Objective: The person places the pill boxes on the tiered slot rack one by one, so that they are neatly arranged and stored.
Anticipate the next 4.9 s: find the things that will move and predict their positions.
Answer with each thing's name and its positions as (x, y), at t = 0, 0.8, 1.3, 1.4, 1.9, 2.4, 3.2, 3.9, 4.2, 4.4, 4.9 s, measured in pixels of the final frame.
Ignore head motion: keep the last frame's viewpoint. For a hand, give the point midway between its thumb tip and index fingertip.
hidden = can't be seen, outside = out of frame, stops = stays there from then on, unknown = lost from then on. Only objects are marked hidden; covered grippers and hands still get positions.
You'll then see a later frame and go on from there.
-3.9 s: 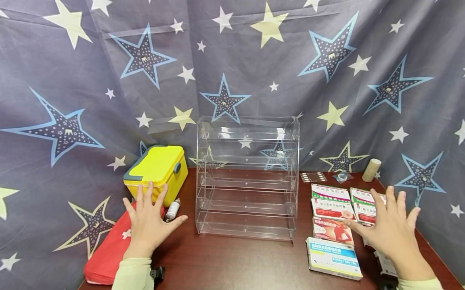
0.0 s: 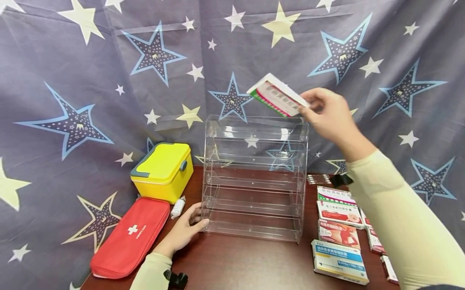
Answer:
white, magenta and green pill box: (278, 96) (232, 125) stops
right hand: (295, 104) (244, 118) (244, 119) (245, 119) (264, 117) (331, 150) (344, 195) stops

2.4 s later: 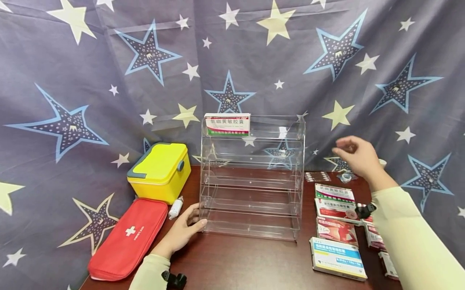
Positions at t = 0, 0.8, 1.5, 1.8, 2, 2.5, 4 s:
white, magenta and green pill box: (334, 193) (334, 193) (334, 193) (334, 193) (335, 192) (336, 192) (311, 92)
right hand: (328, 147) (342, 193) (343, 194) (343, 194) (343, 193) (343, 192) (332, 97)

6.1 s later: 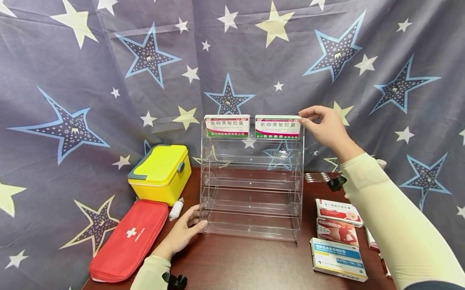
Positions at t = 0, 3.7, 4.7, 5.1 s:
white and red pill box: hidden (383, 213) (359, 140) (261, 136)
right hand: (295, 117) (397, 211) (374, 152) (278, 138)

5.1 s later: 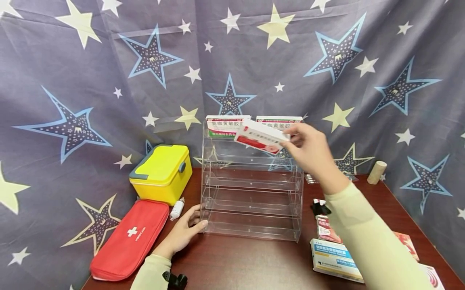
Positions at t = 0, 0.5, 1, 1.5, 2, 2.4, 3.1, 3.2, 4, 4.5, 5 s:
white and red pill box: (262, 137) (233, 149) (227, 150) stops
white and red pill box: (318, 204) (318, 204) (318, 204) (318, 204) (318, 204) (318, 204) (318, 204) (318, 204) (338, 212) stops
right hand: (279, 138) (243, 144) (238, 144) (239, 145) (239, 145) (245, 144) (330, 175) (333, 182) (342, 205) stops

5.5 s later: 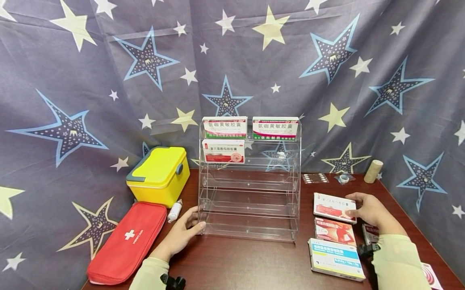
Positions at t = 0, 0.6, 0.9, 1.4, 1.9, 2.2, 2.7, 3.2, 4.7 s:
white and red pill box: (335, 208) (336, 203) (341, 191) (342, 135) (278, 135) (274, 147) stops
right hand: (341, 204) (346, 200) (353, 189) (358, 147) (294, 133) (287, 141) (285, 145) (287, 144) (346, 186)

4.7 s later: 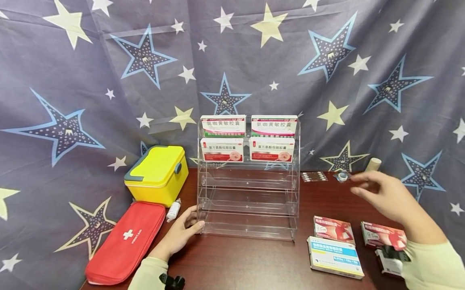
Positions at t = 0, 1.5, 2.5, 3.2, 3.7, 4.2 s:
red pill box with figure picture: (384, 236) (386, 237) (385, 231) (380, 221) (339, 173) (258, 167)
right hand: (345, 184) (387, 232) (389, 224) (391, 214) (355, 174) (271, 163)

